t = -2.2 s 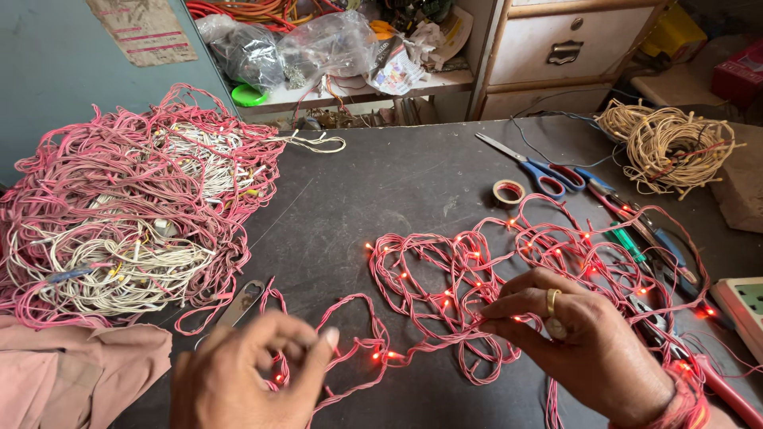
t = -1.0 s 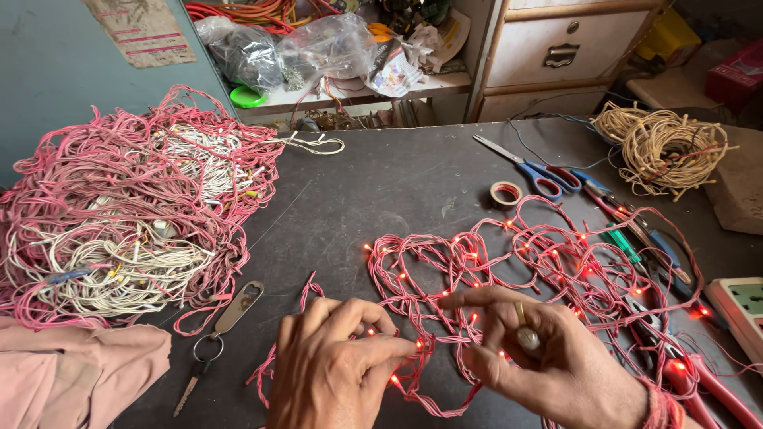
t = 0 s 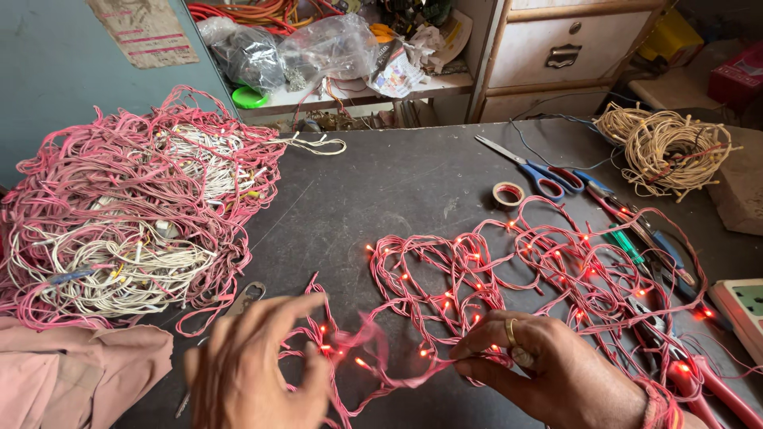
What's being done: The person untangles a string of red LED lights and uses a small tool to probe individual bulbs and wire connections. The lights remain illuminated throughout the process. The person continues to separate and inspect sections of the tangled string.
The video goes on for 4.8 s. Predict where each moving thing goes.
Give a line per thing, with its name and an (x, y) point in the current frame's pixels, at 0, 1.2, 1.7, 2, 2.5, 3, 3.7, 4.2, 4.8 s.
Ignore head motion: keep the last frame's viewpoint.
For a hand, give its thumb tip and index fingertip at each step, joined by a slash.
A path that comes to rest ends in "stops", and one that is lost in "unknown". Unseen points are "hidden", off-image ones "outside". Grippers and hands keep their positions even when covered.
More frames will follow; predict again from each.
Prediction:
clear-handled tester screwdriver with black shaft: hidden hidden hidden hidden hidden (591, 277) (571, 282) stops
left hand: (327, 349)/(327, 308) (425, 345)/(417, 335) (430, 347)/(405, 286) (439, 351)/(435, 334) (439, 330)/(434, 310) (465, 327)/(458, 308) (476, 330)/(467, 309) (477, 330)/(467, 312) (478, 328)/(468, 317)
right hand: (467, 374)/(457, 363) (472, 354)/(464, 341) (479, 347)/(471, 337) (477, 351)/(469, 337) (487, 346)/(472, 327) (692, 229)/(676, 232) (669, 238)/(653, 242) stops

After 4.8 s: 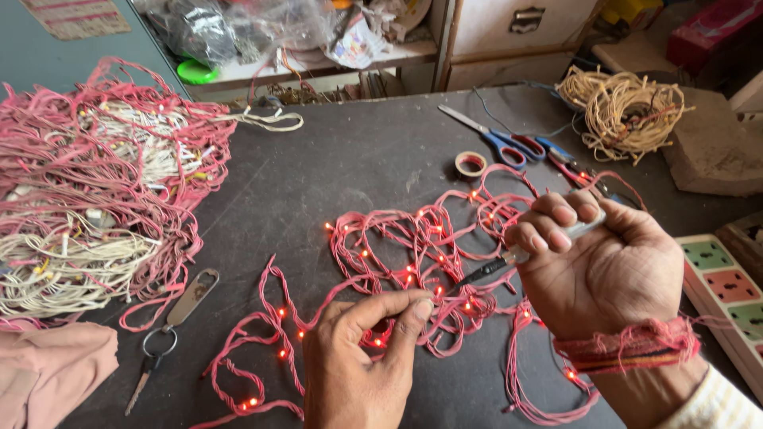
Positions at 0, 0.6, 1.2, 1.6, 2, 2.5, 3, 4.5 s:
lit red LED light string: (432, 262) (436, 265) (434, 261) (434, 258) (436, 261) (425, 268) (414, 274) (417, 269)
clear-handled tester screwdriver with black shaft: (517, 255) (518, 257) (517, 257) (514, 255) (509, 263) (501, 267) (495, 271) (495, 273)
left hand: (427, 306)/(419, 295) (435, 307)/(426, 294) (434, 303)/(423, 295) (432, 303)/(414, 295) (432, 308)/(416, 299) (425, 314)/(416, 307) (417, 321)/(408, 314) (424, 318)/(413, 317)
right hand: (611, 201)/(597, 209) (608, 205)/(590, 208) (603, 209)/(587, 211) (596, 209)/(580, 214) (586, 211)/(572, 217) (571, 222)/(555, 222) (565, 222)/(549, 227) (565, 221)/(548, 227)

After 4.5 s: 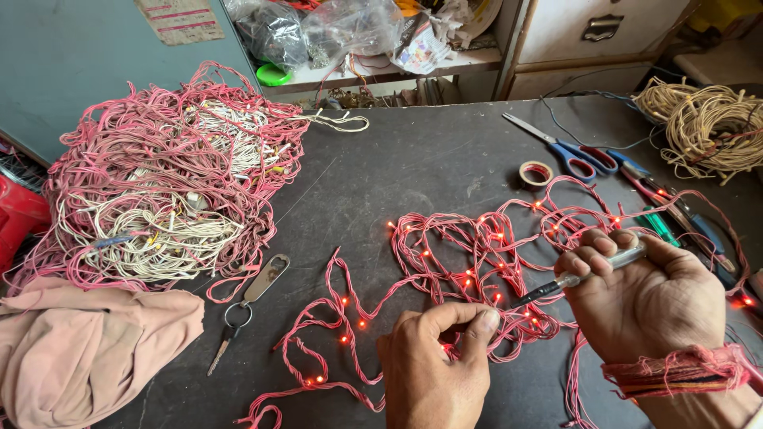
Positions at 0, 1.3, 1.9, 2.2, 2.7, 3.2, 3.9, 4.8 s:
lit red LED light string: (494, 267) (495, 259) (498, 262) (498, 263) (501, 262) stops
clear-handled tester screwdriver with black shaft: (569, 279) hidden (586, 340) (607, 259) (583, 264) (584, 263) (589, 257) (573, 268)
left hand: (500, 313)/(487, 312) (470, 296)/(456, 295) (463, 287)/(462, 295) (469, 290)/(476, 301) (487, 292)/(490, 307) (487, 294)/(492, 306) (489, 296)/(490, 310) (489, 305)/(481, 316)
right hand: (651, 232)/(633, 237) (482, 323)/(479, 299) (568, 268)/(548, 279) (721, 202)/(703, 217) (685, 221)/(670, 224) (686, 223)/(673, 224) (697, 213)/(673, 220) (680, 218)/(647, 231)

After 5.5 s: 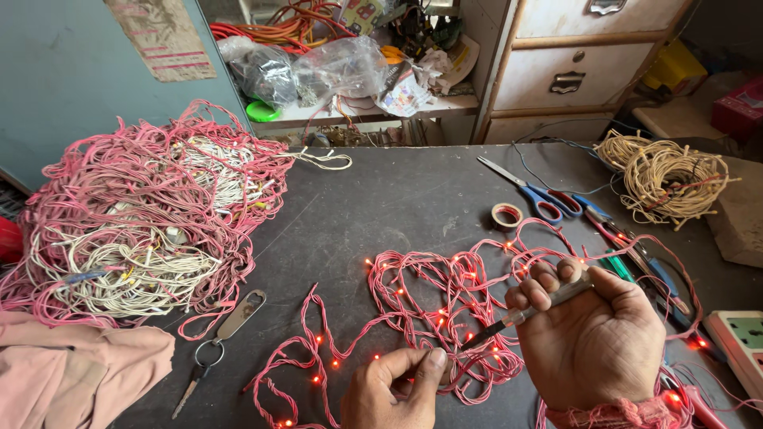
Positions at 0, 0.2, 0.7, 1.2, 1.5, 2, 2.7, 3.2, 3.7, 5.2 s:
clear-handled tester screwdriver with black shaft: (519, 316) (515, 318) (524, 320) (534, 320) (533, 320) (531, 321) (533, 323) (539, 319) (564, 312) (552, 317)
left hand: (442, 352)/(442, 364) (444, 352)/(449, 362) (449, 350)/(451, 359) (457, 352)/(457, 362) (457, 353)/(458, 366) (456, 356)/(456, 369) (461, 355)/(457, 373) (458, 350)/(461, 361) (453, 347)/(458, 357) (459, 350)/(467, 364)
right hand: (601, 269)/(576, 279) (596, 266)/(571, 279) (600, 273)/(582, 281) (617, 274)/(600, 283) (615, 274)/(597, 284) (615, 272)/(592, 284) (618, 270)/(595, 283) (631, 273)/(612, 285) (665, 262)/(652, 278) (662, 263)/(637, 289)

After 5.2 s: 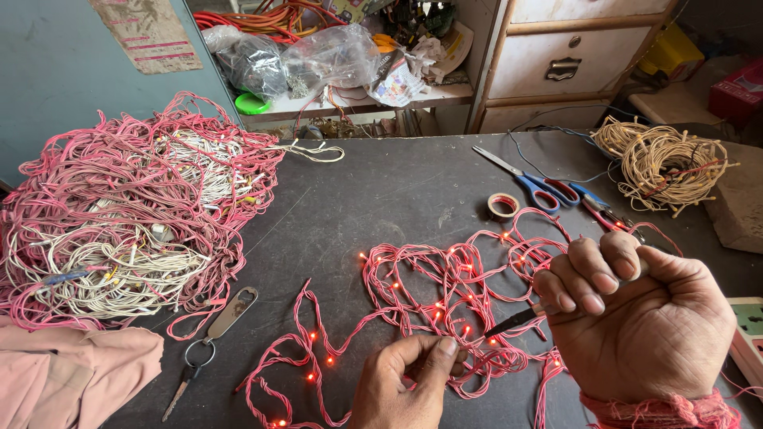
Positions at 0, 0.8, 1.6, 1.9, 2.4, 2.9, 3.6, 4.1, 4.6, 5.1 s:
lit red LED light string: (465, 298) (466, 297) (464, 298) (465, 296) (467, 293) (463, 292) (468, 296) (449, 301) (451, 292) (454, 298)
clear-handled tester screwdriver with black shaft: (545, 307) (540, 309) (535, 313) (532, 315) (528, 309) (527, 301) hidden hidden hidden hidden
left hand: (451, 343)/(460, 356) (450, 341)/(461, 356) (449, 344)/(459, 355) (451, 345)/(458, 357) (451, 346)/(458, 356) (446, 338)/(452, 348) (380, 316)/(393, 323) (307, 343)/(316, 349) (225, 319)/(213, 303) (412, 337)/(407, 315)
right hand: (658, 250)/(632, 277) (654, 251)/(630, 275) (655, 257)/(625, 285) (650, 258)/(621, 288) (626, 248)/(603, 273) (620, 247)/(604, 270) (513, 295)/(502, 292) (444, 344)/(447, 292) (447, 327)/(446, 333) (469, 324)/(468, 333)

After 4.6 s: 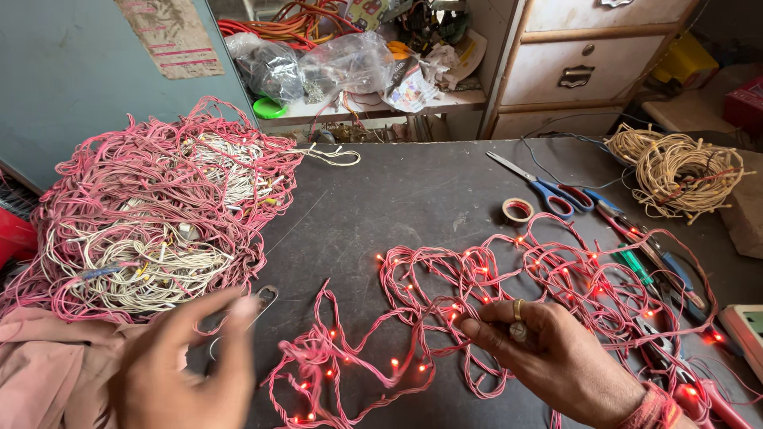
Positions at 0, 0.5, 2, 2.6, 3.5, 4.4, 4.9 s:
left hand: (262, 319)/(250, 304) (441, 341)/(435, 319) (450, 339)/(448, 332) (444, 330)/(436, 331) (469, 352)/(457, 342) (469, 354)/(459, 342) (449, 332)/(438, 323)
right hand: (473, 332)/(471, 339) (496, 329)/(493, 339) (471, 341)/(473, 342) (499, 338)/(497, 329) (489, 323)/(478, 319) (485, 317)/(483, 328) (489, 340)/(485, 323)

